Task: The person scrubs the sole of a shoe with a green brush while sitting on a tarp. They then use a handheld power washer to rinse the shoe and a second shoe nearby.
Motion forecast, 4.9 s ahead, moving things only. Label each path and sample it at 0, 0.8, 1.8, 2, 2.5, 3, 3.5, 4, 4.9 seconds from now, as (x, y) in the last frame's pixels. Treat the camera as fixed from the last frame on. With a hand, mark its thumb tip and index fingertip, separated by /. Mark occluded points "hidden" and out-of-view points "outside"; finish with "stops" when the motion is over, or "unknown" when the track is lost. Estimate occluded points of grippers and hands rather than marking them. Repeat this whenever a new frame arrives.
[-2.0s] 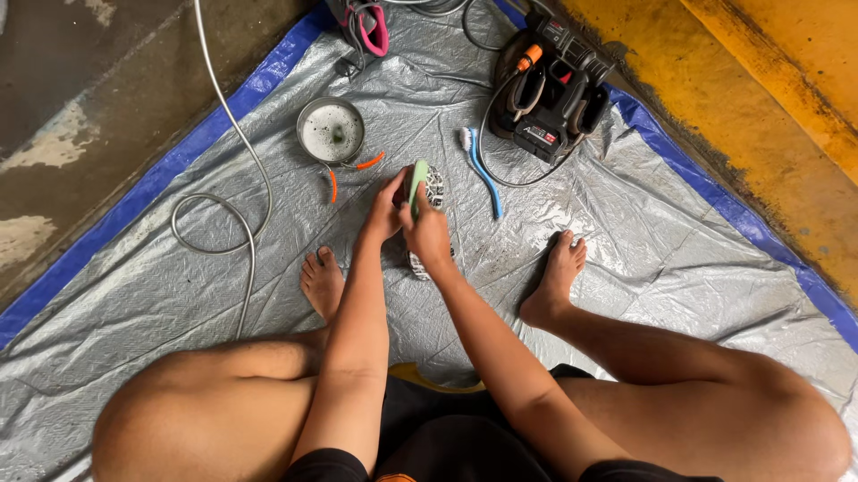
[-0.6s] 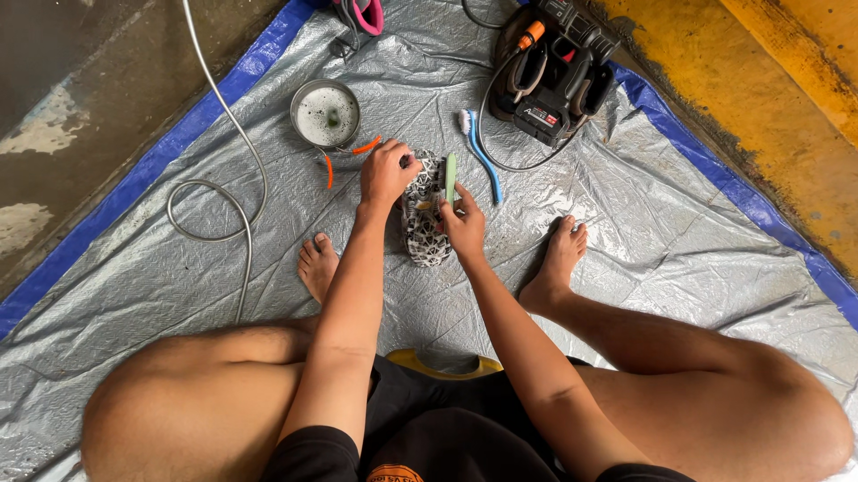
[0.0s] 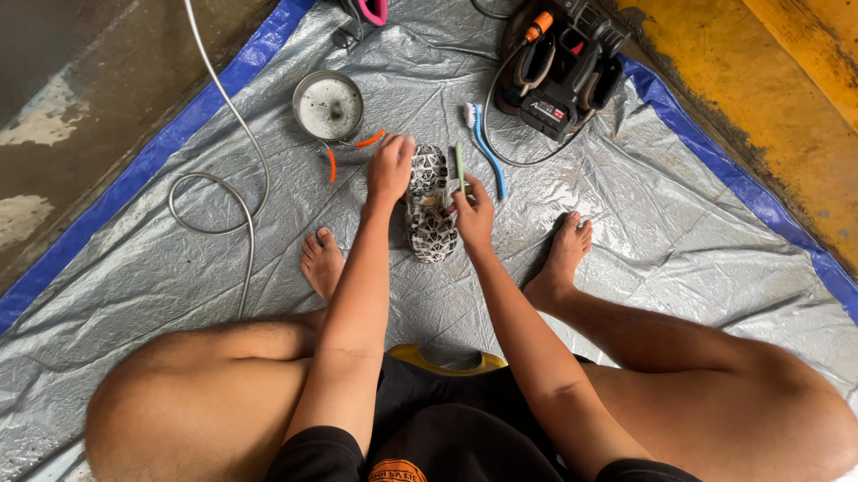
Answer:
green scrub brush: (460, 170) (447, 165) (437, 162) (453, 190) (415, 166) (414, 162) (408, 166) (417, 168) (430, 163)
left hand: (412, 138)/(411, 154) (431, 170)/(424, 144) (426, 170)/(418, 144) (426, 170)/(419, 141) (430, 180)/(412, 151) stops
right hand: (456, 189)/(463, 172) (448, 182)/(450, 160) (434, 177)/(445, 154) (449, 205)/(458, 184) (421, 176)/(418, 157) (424, 172)/(418, 152) (418, 172)/(413, 155) (428, 177)/(421, 158) (438, 177)/(437, 156)

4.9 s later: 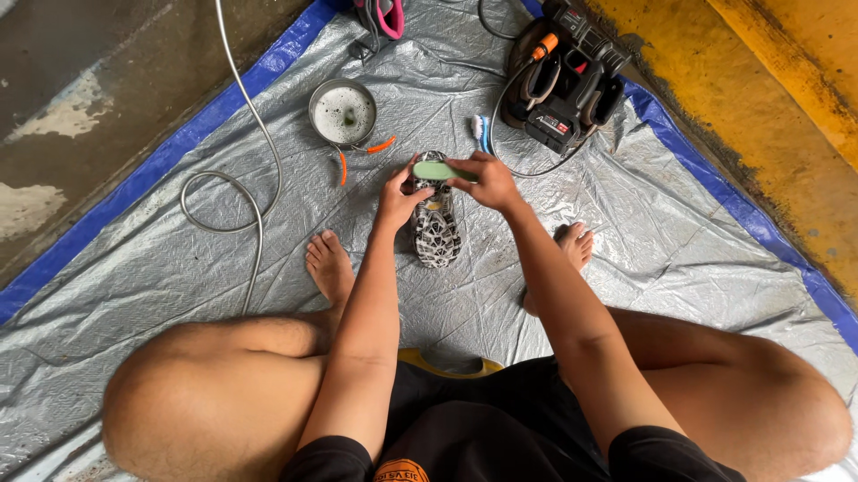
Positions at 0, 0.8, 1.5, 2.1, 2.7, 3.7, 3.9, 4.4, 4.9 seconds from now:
green scrub brush: (438, 170) (454, 174) (465, 167) (439, 179) (440, 180) (424, 187) (446, 169) (442, 182) (438, 193)
left hand: (434, 190)/(417, 154) (432, 192)/(414, 154) (433, 191)/(415, 153) (431, 191)/(413, 154) (432, 201)/(415, 162) (437, 196)/(418, 160) (433, 201)/(416, 165) (430, 202)/(413, 165) (427, 208)/(411, 164)
right hand: (446, 183)/(445, 164) (470, 176)/(462, 163) (474, 173)/(470, 164) (442, 178)/(451, 173) (447, 177)/(460, 167) (428, 185)/(441, 175) (449, 170)/(467, 166) (443, 181)/(467, 173) (438, 194)/(460, 180)

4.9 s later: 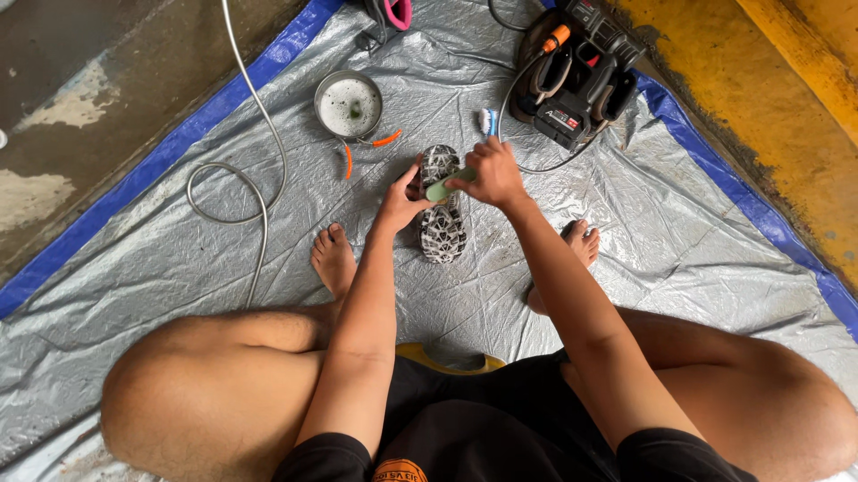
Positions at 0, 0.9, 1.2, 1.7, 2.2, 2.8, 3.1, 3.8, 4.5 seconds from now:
green scrub brush: (446, 186) (458, 171) (459, 171) (445, 177) (445, 189) (446, 183) (443, 188) (463, 163) (448, 181)
left hand: (435, 202)/(420, 157) (417, 182)/(416, 177) (408, 182)/(408, 162) (432, 200)/(411, 163) (436, 199)/(424, 145) (436, 201)/(422, 149) (436, 202)/(422, 152) (433, 198)/(421, 151) (429, 196)/(416, 147)
right hand: (446, 188)/(469, 174) (459, 172)/(487, 169) (460, 172)/(488, 169) (447, 179)/(470, 170) (447, 189)/(468, 179) (446, 187)/(470, 179) (444, 188)/(467, 184) (462, 167)/(484, 172) (450, 183)/(468, 190)

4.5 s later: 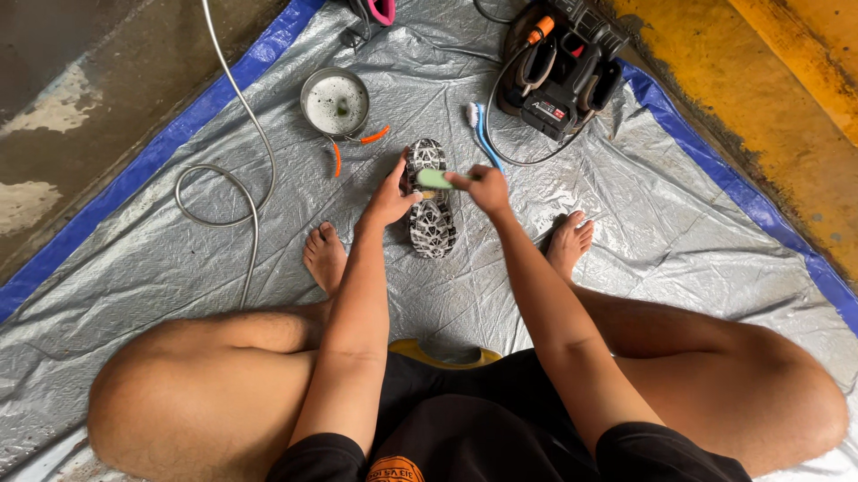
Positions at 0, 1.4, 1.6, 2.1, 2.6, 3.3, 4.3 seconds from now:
green scrub brush: (440, 179) (444, 181) (439, 199) (439, 171) (419, 173) (455, 166) (443, 178)
left hand: (421, 195)/(406, 147) (418, 196)/(405, 149) (420, 201)/(405, 157) (423, 199)/(407, 153) (423, 198)/(411, 164) stops
right hand: (442, 181)/(459, 187) (445, 182)/(470, 173) (435, 200)/(458, 183) (441, 174)/(463, 176) (422, 170)/(441, 174) (456, 170)/(480, 171) (442, 177)/(468, 170)

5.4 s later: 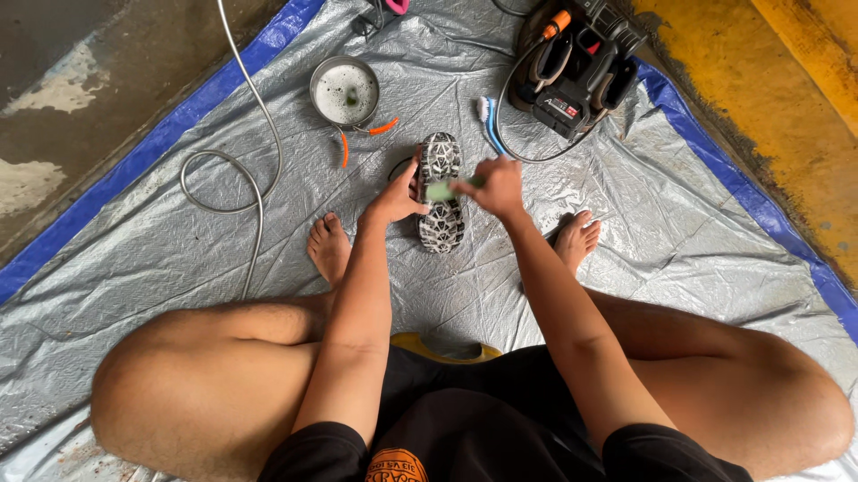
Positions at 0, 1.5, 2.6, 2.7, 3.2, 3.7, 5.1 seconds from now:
green scrub brush: (448, 189) (445, 181) (440, 166) (439, 176) (448, 188) (453, 195) (433, 202)
left hand: (429, 216)/(416, 154) (422, 159)/(418, 148) (424, 156)/(421, 140) (425, 156)/(422, 140) (423, 157)/(421, 144) (423, 156)/(420, 142) (435, 163)/(423, 141)
right hand: (446, 184)/(473, 186) (443, 180)/(467, 177) (439, 167)/(462, 155) (438, 178)/(460, 168) (443, 193)/(465, 178) (452, 194)/(470, 186) (429, 201)/(448, 197)

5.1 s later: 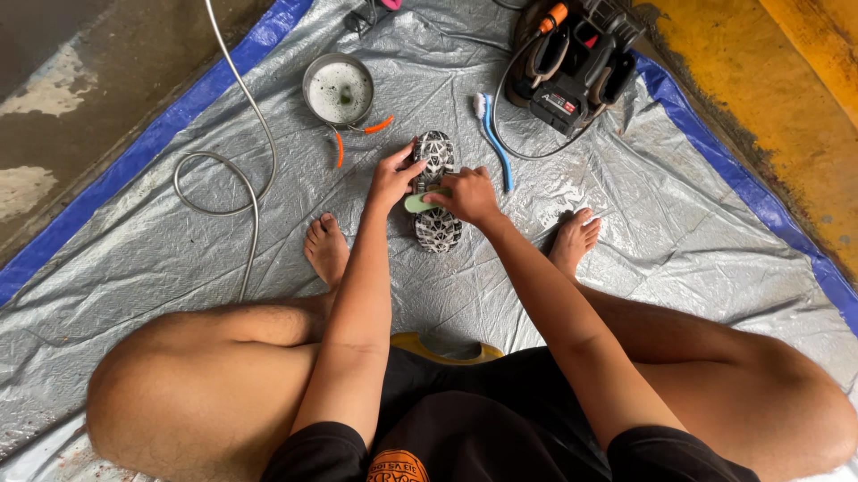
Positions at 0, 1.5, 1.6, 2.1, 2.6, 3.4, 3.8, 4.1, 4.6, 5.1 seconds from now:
green scrub brush: (428, 201) (429, 212) (426, 211) (444, 187) (448, 220) (455, 193) (455, 199) (455, 199) (448, 182) (441, 187)
right hand: (423, 200)/(443, 196) (425, 209)/(446, 202) (422, 208)/(444, 202) (443, 186)/(466, 184) (443, 218)/(469, 214) (455, 190)/(478, 185) (452, 197)/(472, 191) (453, 198)/(475, 192) (447, 181)/(471, 180) (438, 183)/(466, 188)

